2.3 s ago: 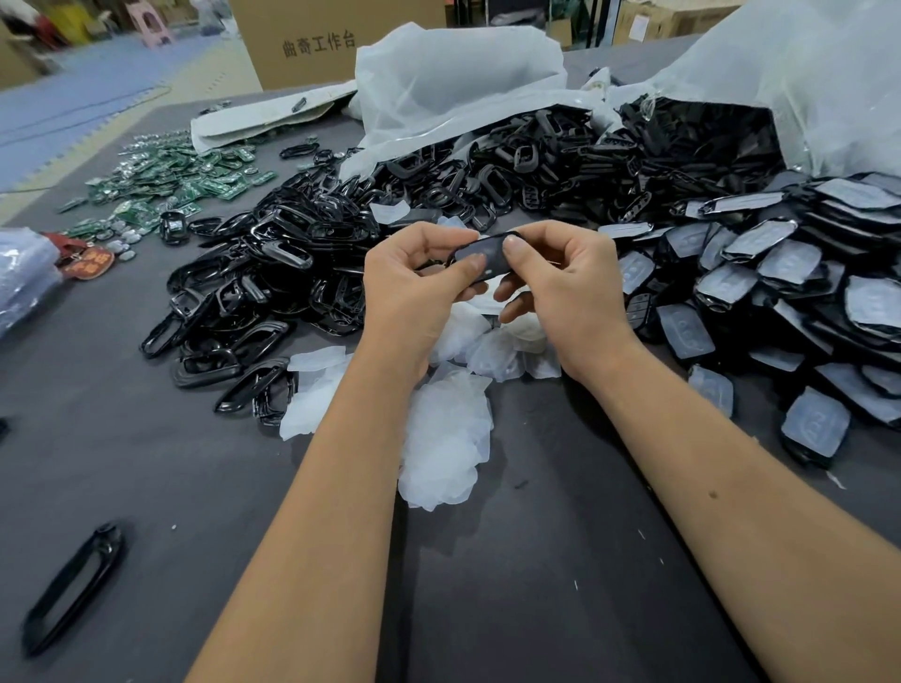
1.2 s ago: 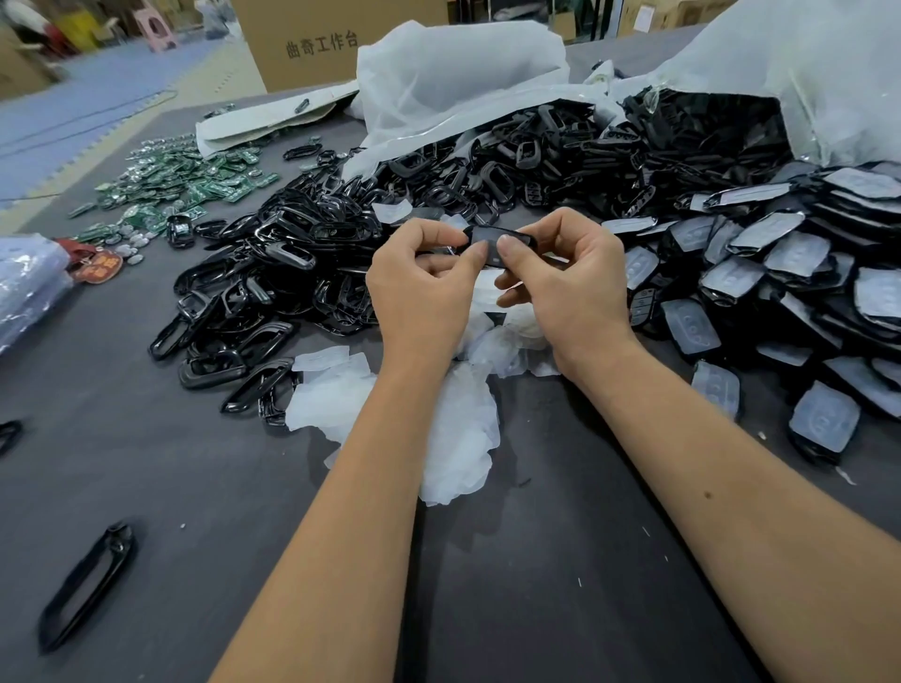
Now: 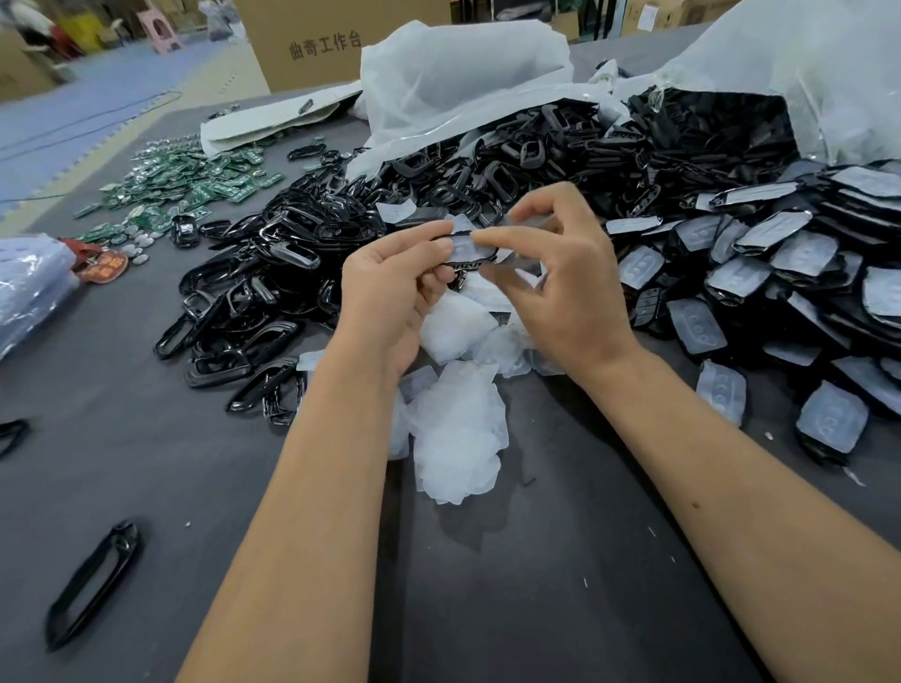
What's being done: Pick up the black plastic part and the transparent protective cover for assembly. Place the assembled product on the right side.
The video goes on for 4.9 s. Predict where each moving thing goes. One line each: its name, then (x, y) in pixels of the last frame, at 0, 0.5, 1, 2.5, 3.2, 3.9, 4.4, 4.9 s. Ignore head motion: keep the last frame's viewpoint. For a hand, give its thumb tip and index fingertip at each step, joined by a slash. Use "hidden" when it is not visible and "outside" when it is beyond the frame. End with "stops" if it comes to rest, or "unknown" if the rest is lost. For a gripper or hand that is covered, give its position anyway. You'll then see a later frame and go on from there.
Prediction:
black key fob shell with clear cover: (469, 251) (478, 230) (479, 239) (518, 236) (754, 221) hidden hidden hidden
black plastic key fob shell: hidden hidden hidden hidden hidden (465, 259) (465, 249) (506, 230)
left hand: (452, 253)/(454, 234) (459, 244)/(461, 228) (459, 241)/(470, 235) (495, 254)/(509, 230) (729, 246)/(737, 207) (414, 276)/(420, 259) (400, 245)/(382, 233) (464, 228)/(464, 225)
right hand: (489, 259)/(485, 237) (490, 256)/(490, 254) (500, 266)/(498, 235) (540, 247)/(538, 202) (820, 219)/(773, 218) (469, 260)/(466, 240) (490, 235)/(479, 226) (516, 233)/(522, 231)

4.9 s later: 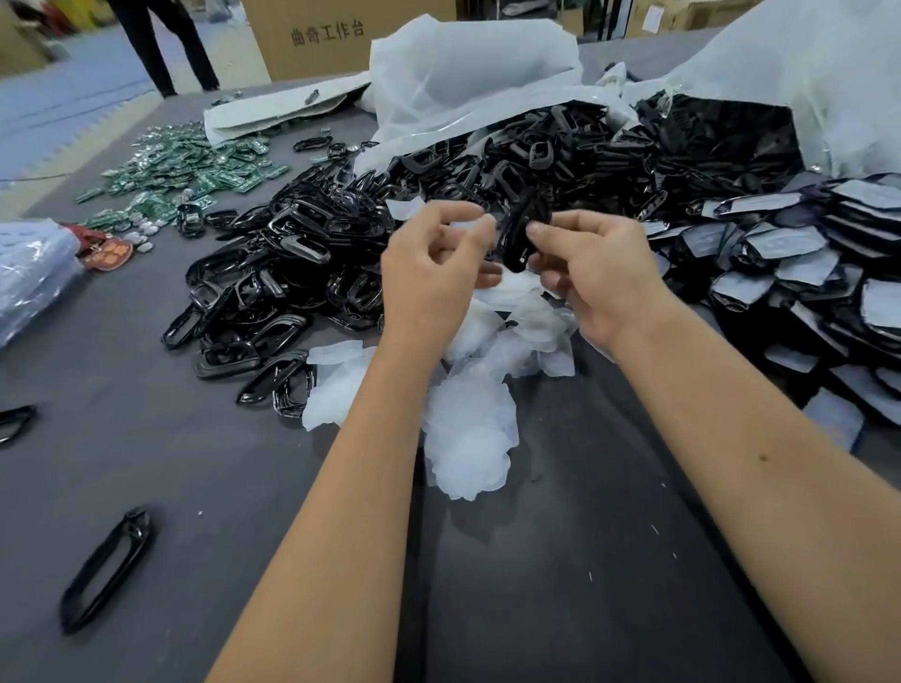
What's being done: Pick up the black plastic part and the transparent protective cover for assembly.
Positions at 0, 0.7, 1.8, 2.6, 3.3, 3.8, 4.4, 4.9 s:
black plastic key fob shell: (518, 232) (520, 248) (518, 253) (507, 251) (498, 253) (416, 218) stops
left hand: (477, 229)/(476, 226) (487, 257)/(501, 256) (501, 268)/(498, 258) (490, 265)/(487, 246) (482, 270)/(494, 239) (407, 235)/(400, 209) (409, 242)/(402, 218) (412, 241)/(405, 220)
right hand: (527, 235)/(534, 234) (522, 256)/(540, 248) (515, 257)/(529, 249) (516, 255)/(512, 251) (509, 251)/(540, 235) (441, 346)/(453, 309) (456, 343)/(458, 321) (455, 354)/(458, 340)

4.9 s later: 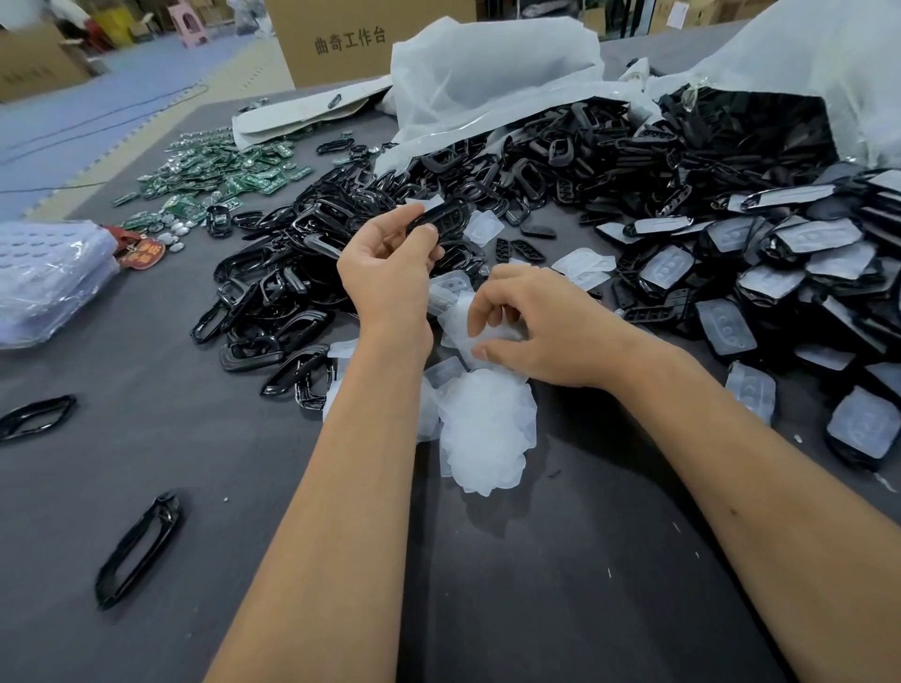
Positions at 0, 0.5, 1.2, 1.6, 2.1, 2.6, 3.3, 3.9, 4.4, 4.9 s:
black plastic key fob shell: (439, 220) (501, 212) (487, 238) (495, 241) (505, 250) (504, 254) (519, 253) (522, 255) (526, 250) (530, 250)
translucent protective cover: hidden hidden (541, 243) (559, 227) (550, 234) (511, 257) (519, 257) (524, 259) (524, 253) (528, 253)
left hand: (431, 238)/(424, 217) (487, 235)/(484, 211) (472, 253)/(471, 229) (480, 257)/(479, 234) (491, 260)/(489, 239) (483, 239)/(515, 237) (510, 260)/(515, 242) (514, 262)/(517, 243) (511, 255)/(515, 238) (518, 258)/(520, 240)
right hand: (472, 349)/(476, 335) (496, 291)/(510, 288) (535, 232)/(560, 249) (557, 217)/(563, 235) (563, 217)/(547, 219) (529, 246)/(530, 239) (536, 242)/(558, 236) (537, 243)/(563, 239) (530, 247)/(545, 239) (526, 254)/(538, 245)

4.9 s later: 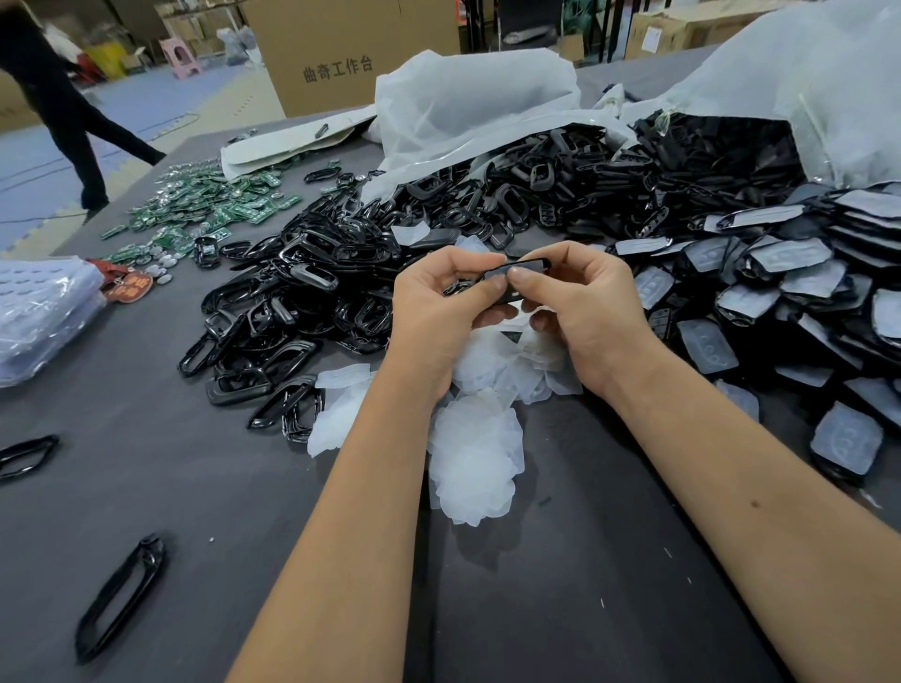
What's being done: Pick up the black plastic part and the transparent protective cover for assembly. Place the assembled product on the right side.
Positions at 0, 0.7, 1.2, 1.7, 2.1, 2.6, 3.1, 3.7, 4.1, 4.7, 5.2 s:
black plastic key fob shell: (512, 276) (512, 282) (507, 280) (498, 279) (477, 255) (483, 253) (490, 259) (506, 270) (655, 240) (766, 237) hidden
left hand: (502, 284)/(502, 268) (501, 285)/(502, 271) (496, 277)/(494, 266) (490, 287)/(487, 266) (441, 233)/(474, 260) (469, 252)/(477, 252) (473, 255)/(483, 252) (490, 267)/(495, 264) (636, 279)/(648, 235) (722, 291)/(740, 244) (451, 288)/(472, 267)
right hand: (510, 280)/(520, 271) (536, 269)/(520, 270) (528, 267)/(515, 276) (523, 279)/(521, 253) (499, 277)/(499, 272) (508, 281)/(500, 250) (512, 278)/(508, 248) (520, 292)/(523, 248) (708, 244)/(664, 215) (859, 208)/(775, 204) (543, 270)/(520, 259)

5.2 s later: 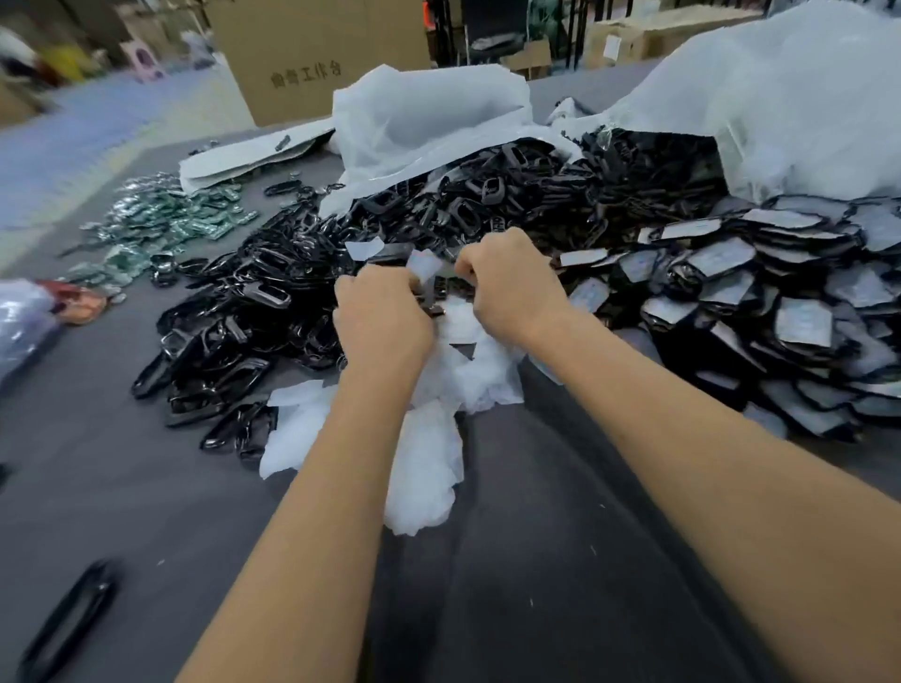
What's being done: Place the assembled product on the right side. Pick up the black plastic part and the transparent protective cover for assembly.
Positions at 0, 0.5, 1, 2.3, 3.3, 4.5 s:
black plastic key fob shell: hidden (370, 276) (349, 260) (431, 270) (454, 297) (456, 288)
left hand: (402, 303)/(423, 281) (376, 294)/(373, 266) (360, 250)/(361, 239) (429, 293)/(416, 271) (444, 300)/(450, 284) (447, 296)/(440, 288)
right hand: (490, 283)/(469, 272) (472, 286)/(471, 277) (458, 278)/(462, 277) (471, 295)/(469, 281) (466, 295)/(470, 292) (465, 291)/(476, 290)

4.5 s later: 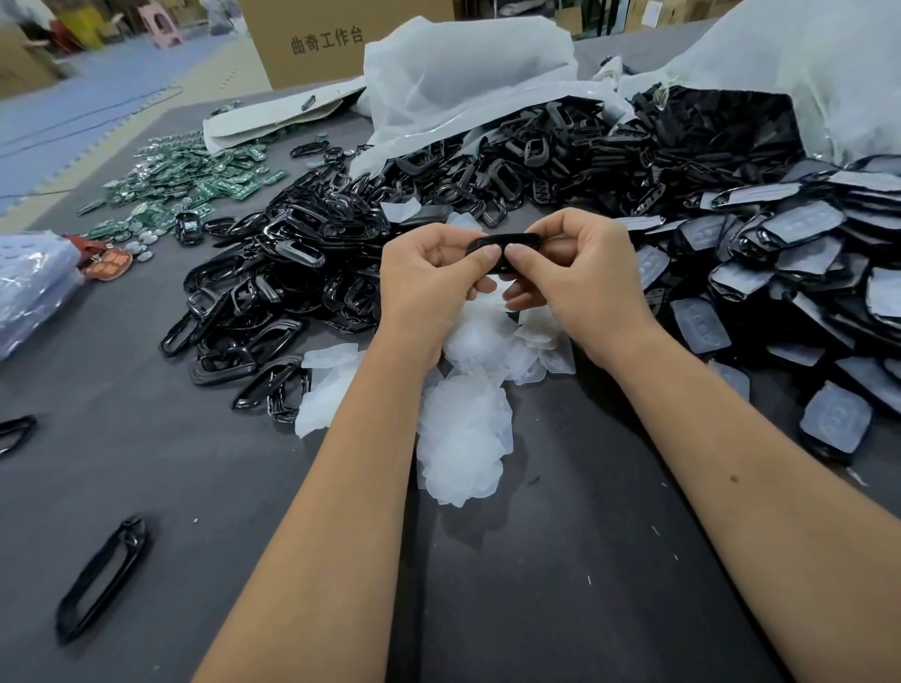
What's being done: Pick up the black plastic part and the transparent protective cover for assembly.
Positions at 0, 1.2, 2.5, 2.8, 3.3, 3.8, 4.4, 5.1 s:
black plastic key fob shell: (503, 251) (422, 221) (452, 221) (469, 210) (474, 209) (481, 244) (484, 245) (474, 234)
translucent protective cover: hidden (501, 254) (525, 252) (516, 262) (489, 267) (516, 253) (523, 228) (504, 244)
left hand: (493, 259)/(487, 249) (421, 234)/(410, 214) (447, 239)/(442, 217) (462, 230)/(458, 205) (469, 229)/(463, 205) (481, 261)/(474, 245) (476, 261)/(472, 242) (470, 257)/(472, 226)
right hand: (513, 254)/(524, 253) (520, 252)/(516, 252) (507, 265)/(518, 231) (487, 275)/(516, 267) (517, 267)/(482, 262) (521, 243)/(523, 251) (537, 233)/(539, 218) (521, 232)/(519, 227)

